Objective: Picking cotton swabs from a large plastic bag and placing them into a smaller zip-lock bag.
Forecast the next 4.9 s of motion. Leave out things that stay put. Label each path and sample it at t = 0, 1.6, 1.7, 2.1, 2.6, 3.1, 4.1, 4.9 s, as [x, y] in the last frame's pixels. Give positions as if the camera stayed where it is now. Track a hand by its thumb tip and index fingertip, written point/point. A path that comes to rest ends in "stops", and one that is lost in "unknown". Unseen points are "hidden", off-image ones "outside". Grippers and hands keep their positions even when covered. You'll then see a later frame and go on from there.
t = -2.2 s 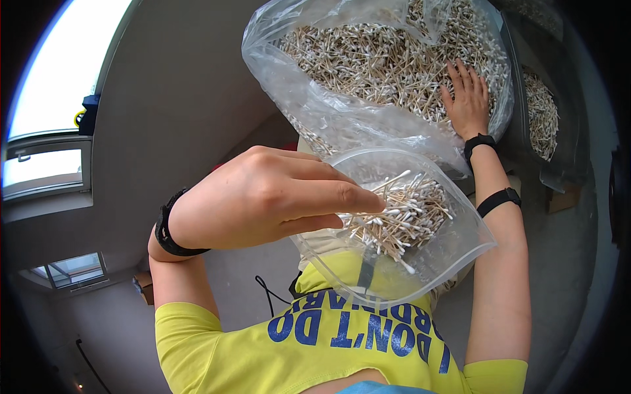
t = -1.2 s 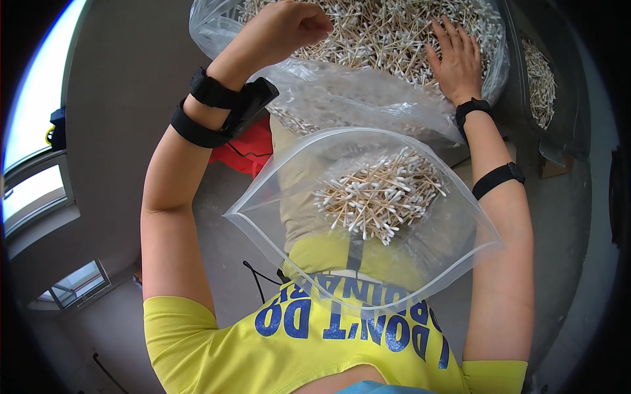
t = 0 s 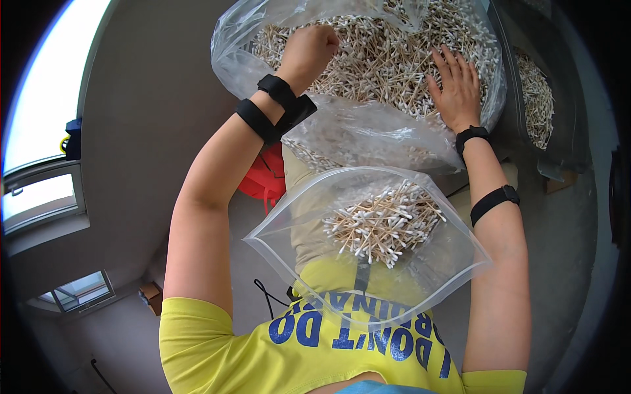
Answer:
left hand: [337, 49]/[333, 43] [333, 71]/[334, 62] [333, 76]/[333, 67] [325, 140]/[326, 135] [351, 71]/[353, 57] [336, 60]/[336, 52] [342, 119]/[353, 97] [398, 50]/[401, 42]

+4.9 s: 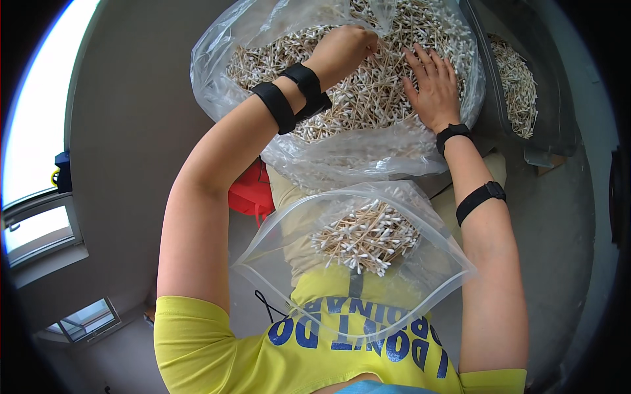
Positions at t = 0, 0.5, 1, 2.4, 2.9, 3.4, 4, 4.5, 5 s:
small bunch of cotton swabs: hidden hidden hidden hidden hidden hidden [306, 42] [307, 74] [329, 132]
left hand: [374, 53]/[376, 45] [328, 48]/[332, 44] [345, 65]/[345, 53] [315, 49]/[322, 43] [342, 115]/[344, 92] [334, 38]/[337, 19] [282, 33]/[285, 28] [262, 65]/[272, 60] [288, 117]/[288, 105]

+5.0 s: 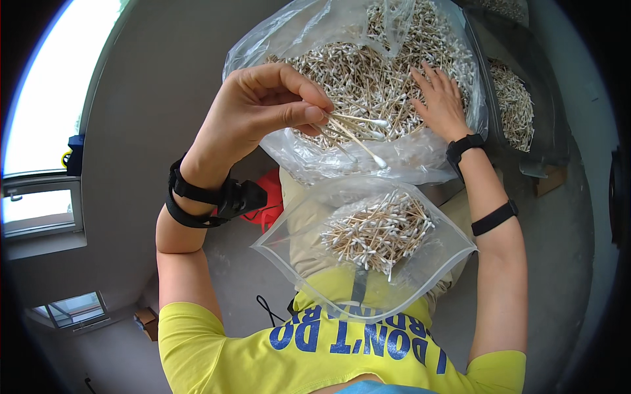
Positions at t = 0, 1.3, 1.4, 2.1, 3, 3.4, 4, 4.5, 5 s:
large clear plastic bag of cotton swabs: [359, 89] [359, 89] [359, 89] [359, 89] [344, 101] [344, 100] [341, 97] [341, 91] [334, 90]
small bunch of cotton swabs: [349, 129] [361, 252] [362, 259] hidden hidden hidden hidden hidden hidden
left hand: [317, 113]/[317, 105] [331, 231]/[327, 223] [327, 240]/[323, 235] [307, 189]/[310, 187] [369, 190]/[363, 182] [367, 187]/[361, 180] [312, 114]/[314, 100] [288, 112]/[267, 82] [297, 120]/[291, 99]
right hand: [418, 95]/[415, 69] [485, 122]/[483, 113] [484, 122]/[481, 113] [435, 171]/[437, 178] [393, 186]/[388, 185] [460, 149]/[452, 141] [391, 95]/[386, 93] [329, 1]/outside [372, 8]/[357, 6]

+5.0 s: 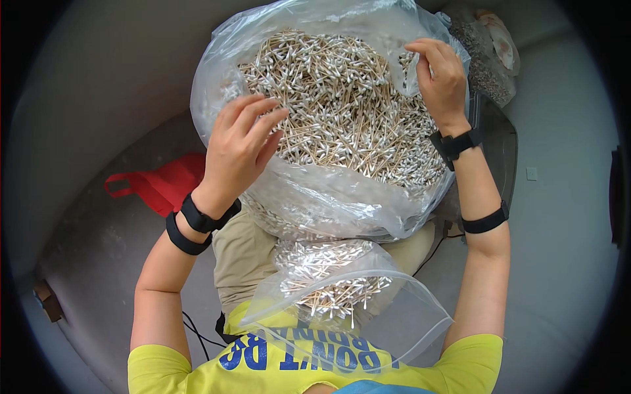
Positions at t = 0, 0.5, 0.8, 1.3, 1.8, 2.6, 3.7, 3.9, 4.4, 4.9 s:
large clear plastic bag of cotton swabs: [332, 116] [333, 118] [332, 119] [331, 127] [331, 138] stops
small bunch of cotton swabs: hidden hidden [383, 75] [410, 127] [458, 193] [495, 257] hidden hidden hidden hidden
pair of cotton swabs: hidden hidden hidden hidden hidden hidden hidden [407, 127] [440, 147] [402, 310]
left hand: [277, 135]/[286, 111] [291, 159]/[294, 156] [290, 158]/[290, 156] [290, 155]/[290, 152] [290, 151]/[290, 150] [294, 150]/[292, 148] [288, 152]/[287, 152] stops
right hand: [420, 58]/[409, 48] [379, 85]/[391, 75] [382, 76]/[387, 75] [415, 123]/[411, 120] [472, 192]/[465, 181] [480, 273]/[489, 261] [400, 133]/[397, 123] [414, 130]/[411, 123] [461, 156]/[456, 148] [450, 307]/[451, 310]

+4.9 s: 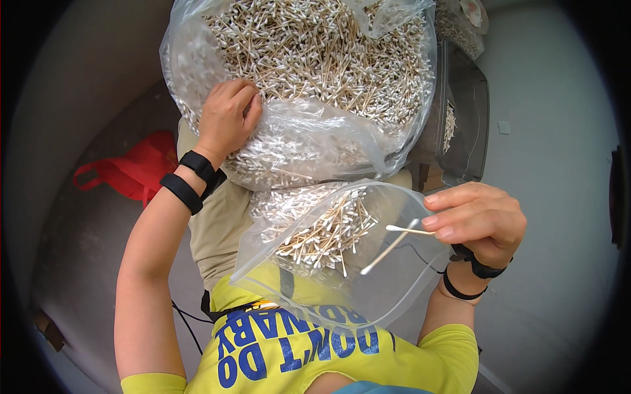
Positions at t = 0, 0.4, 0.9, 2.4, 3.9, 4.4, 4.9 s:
wooden cotton swab: hidden hidden hidden hidden [346, 101] [404, 87] hidden
right hand: [456, 225]/[459, 225] [449, 112]/[460, 91] [363, 92]/[361, 87] [366, 105]/[371, 100] [352, 110]/[354, 100] [414, 99]/[414, 90] [370, 107]/[369, 97]

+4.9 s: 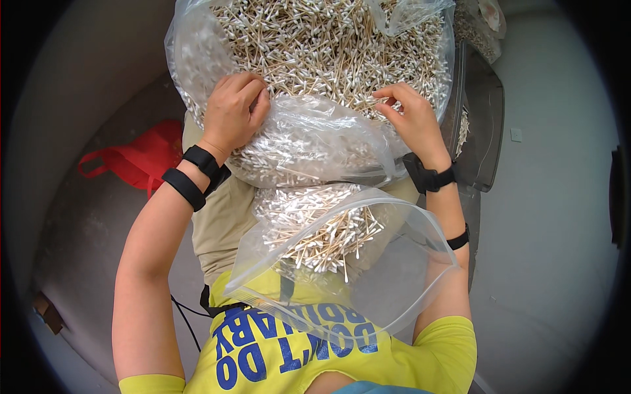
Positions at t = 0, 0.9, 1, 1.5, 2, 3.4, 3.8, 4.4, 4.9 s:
small bunch of cotton swabs: hidden [457, 83] [510, 161] hidden hidden hidden hidden hidden hidden
right hand: [380, 107]/[380, 96] [460, 82]/[452, 76] [546, 164]/[533, 140] [363, 99]/[367, 86] [366, 92]/[369, 89] [362, 101]/[364, 98] [401, 103]/[401, 102] [431, 100]/[436, 89] [395, 78]/[399, 74]

